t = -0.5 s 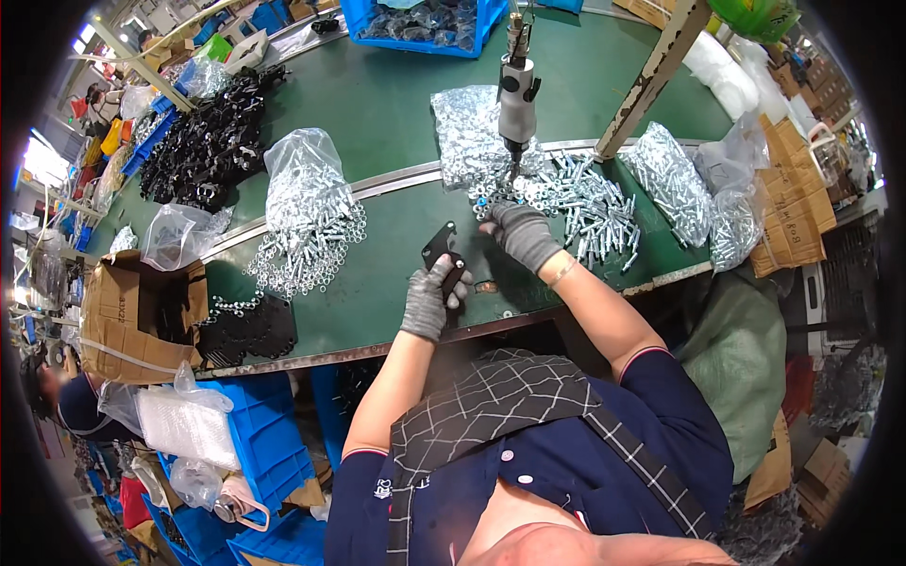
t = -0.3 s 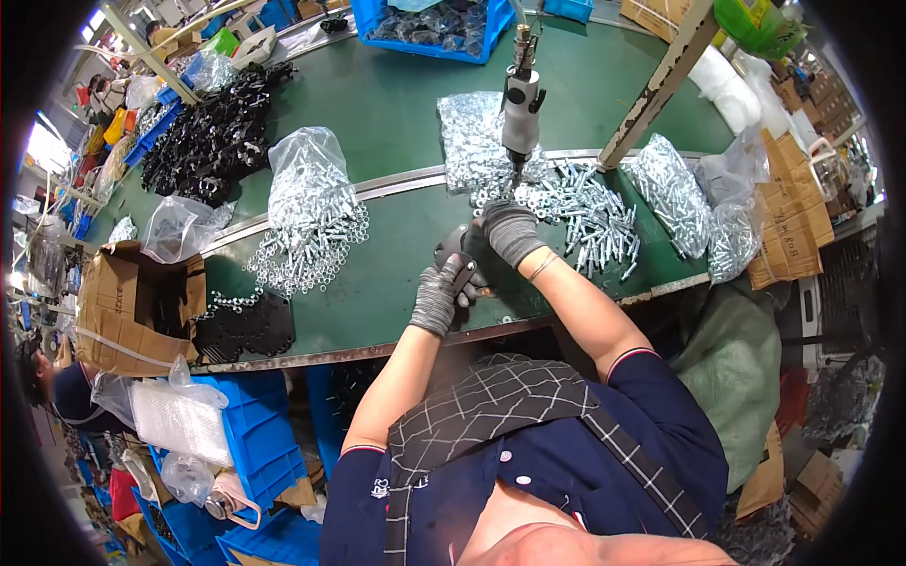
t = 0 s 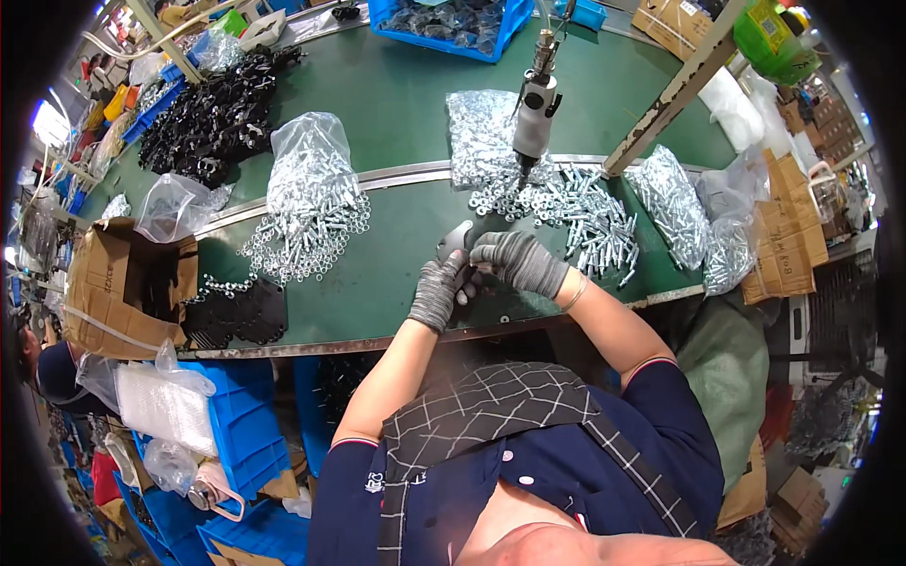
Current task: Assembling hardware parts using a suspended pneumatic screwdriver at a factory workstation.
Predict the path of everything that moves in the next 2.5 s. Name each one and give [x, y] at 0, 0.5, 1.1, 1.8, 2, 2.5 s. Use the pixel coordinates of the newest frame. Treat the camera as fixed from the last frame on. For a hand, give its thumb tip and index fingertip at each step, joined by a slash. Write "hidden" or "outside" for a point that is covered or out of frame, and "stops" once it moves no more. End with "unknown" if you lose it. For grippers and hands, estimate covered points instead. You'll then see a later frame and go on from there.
silver pneumatic screwdriver: [535, 116] [535, 116] [535, 116] [535, 116] [535, 116] [509, 191]
right hand: [482, 261]/[476, 258] [478, 264]/[481, 258] [480, 264]/[483, 260] [480, 258]/[473, 245] [539, 113]/[569, 89] [489, 218]/[490, 174]

